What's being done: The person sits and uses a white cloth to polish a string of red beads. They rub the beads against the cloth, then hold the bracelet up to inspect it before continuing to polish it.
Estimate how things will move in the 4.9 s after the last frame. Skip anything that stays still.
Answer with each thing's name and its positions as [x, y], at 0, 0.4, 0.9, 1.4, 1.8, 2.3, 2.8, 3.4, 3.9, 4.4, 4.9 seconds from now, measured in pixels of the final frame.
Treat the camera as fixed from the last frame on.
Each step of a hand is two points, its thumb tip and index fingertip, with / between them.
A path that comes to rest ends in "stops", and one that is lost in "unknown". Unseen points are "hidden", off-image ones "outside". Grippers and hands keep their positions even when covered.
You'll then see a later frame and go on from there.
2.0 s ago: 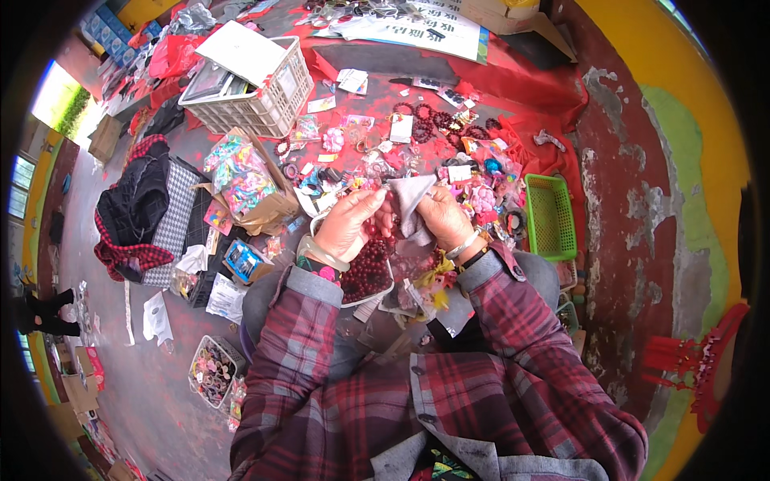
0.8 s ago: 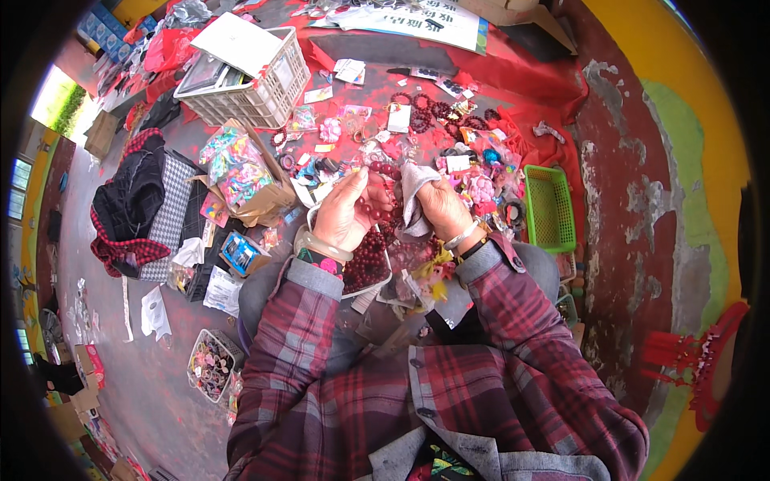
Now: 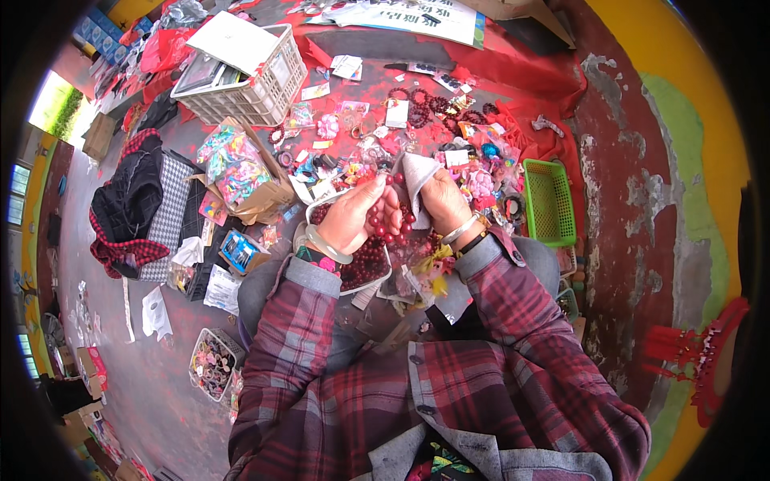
red bead bracelet: [392, 209] [365, 188] [378, 185] [374, 180] [422, 187] [397, 199] [395, 194] [408, 156] [433, 158] [414, 164] [413, 166]
pale polishing cloth: [419, 184] [432, 164] [413, 191] [420, 177] [434, 235] [427, 215] [414, 213] [422, 183] [416, 189] [386, 183] [363, 179]
left hand: [373, 176]/[393, 198] [338, 163]/[353, 170] [391, 197]/[387, 176] [382, 187]/[377, 164] [431, 196]/[432, 181] [388, 177]/[392, 171] [384, 174]/[381, 156] [424, 243]/[432, 239] [364, 186]/[382, 161] [299, 195]/[334, 151] [271, 174]/[293, 140]
right hand: [411, 164]/[399, 171] [459, 166]/[415, 143] [419, 161]/[408, 152] [442, 147]/[433, 131] [432, 176]/[411, 179] [416, 161]/[389, 175] [397, 179]/[375, 177] [451, 125]/[424, 131] [457, 140]/[423, 154] [452, 140]/[413, 129] [446, 140]/[410, 133]

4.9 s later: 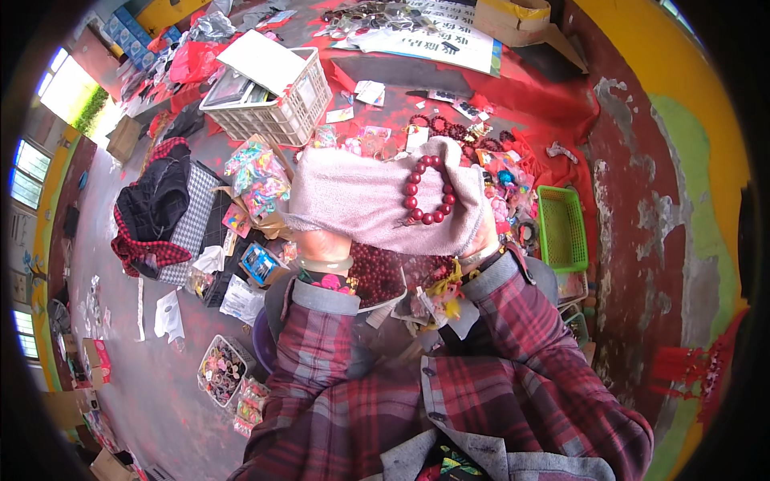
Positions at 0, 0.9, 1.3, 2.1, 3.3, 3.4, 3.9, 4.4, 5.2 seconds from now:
red bead bracelet: [430, 190] [421, 197] hidden hidden hidden hidden hidden hidden [435, 232]
pale polishing cloth: [385, 200] [391, 208] [378, 215] [395, 224] [389, 219] [363, 236] [385, 221] [411, 212] [416, 223]
left hand: [302, 190]/[323, 161] [365, 184]/[370, 175] [360, 193]/[377, 180] [385, 211]/[410, 190] [377, 206]/[399, 184] [368, 224]/[381, 194] [377, 208]/[395, 189] [408, 213]/[419, 193] [401, 198]/[434, 194]
right hand: [460, 167]/[428, 160] [444, 169]/[420, 173] [393, 201]/[375, 186] [405, 203]/[410, 167] [403, 204]/[410, 176] [383, 229]/[385, 196] [398, 214]/[404, 188] [443, 174]/[425, 175] [452, 179]/[436, 177]

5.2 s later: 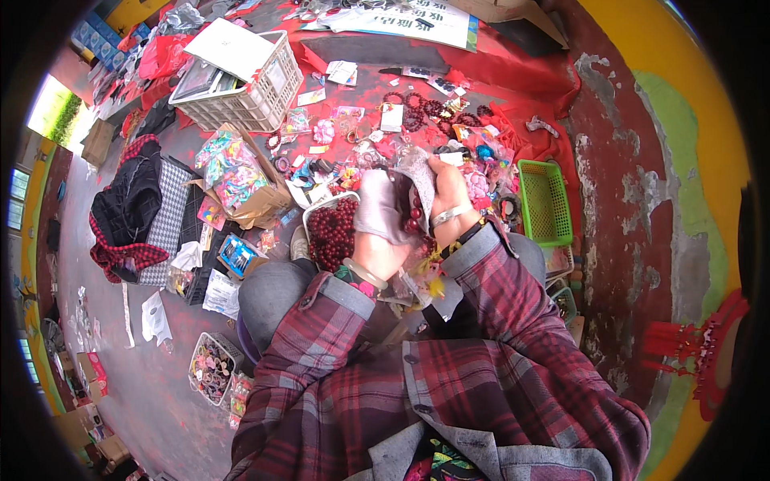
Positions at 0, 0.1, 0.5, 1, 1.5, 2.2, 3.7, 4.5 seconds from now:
red bead bracelet: [413, 210] [409, 203] [395, 213] [367, 193] [335, 184] [331, 184] hidden [366, 203]
pale polishing cloth: [392, 202] [392, 199] [414, 201] [399, 177] [354, 184] [365, 180] [354, 199] [403, 180]
left hand: [375, 177]/[410, 170] [371, 179]/[402, 173] [387, 195]/[412, 190] [346, 175]/[377, 158] [298, 172]/[330, 147] [289, 176]/[320, 148] [349, 187]/[375, 161] [343, 168]/[366, 162]
right hand: [428, 154]/[412, 153] [431, 149]/[415, 147] [422, 166]/[422, 145] [453, 141]/[438, 126] [414, 167]/[410, 155] [449, 143]/[438, 142] [367, 198]/[372, 157] [447, 143]/[412, 134]

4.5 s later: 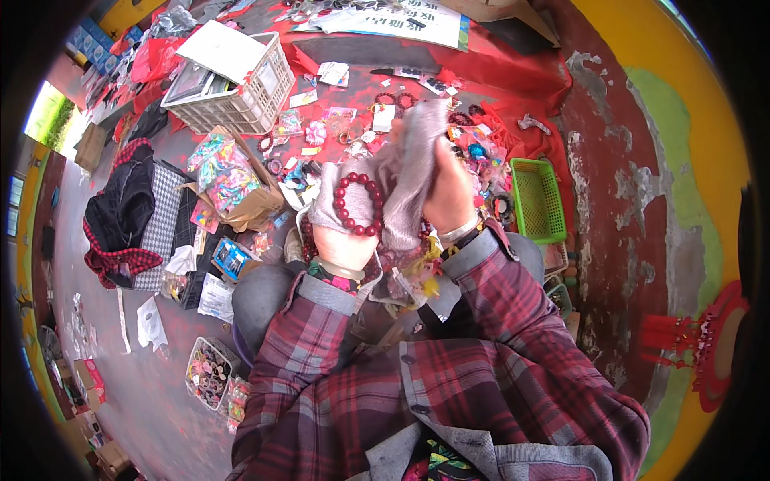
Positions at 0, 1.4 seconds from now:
red bead bracelet: [359, 204] [416, 162]
left hand: [334, 170]/[357, 164] [369, 197]/[389, 198]
right hand: [438, 143]/[402, 135] [439, 139]/[430, 134]

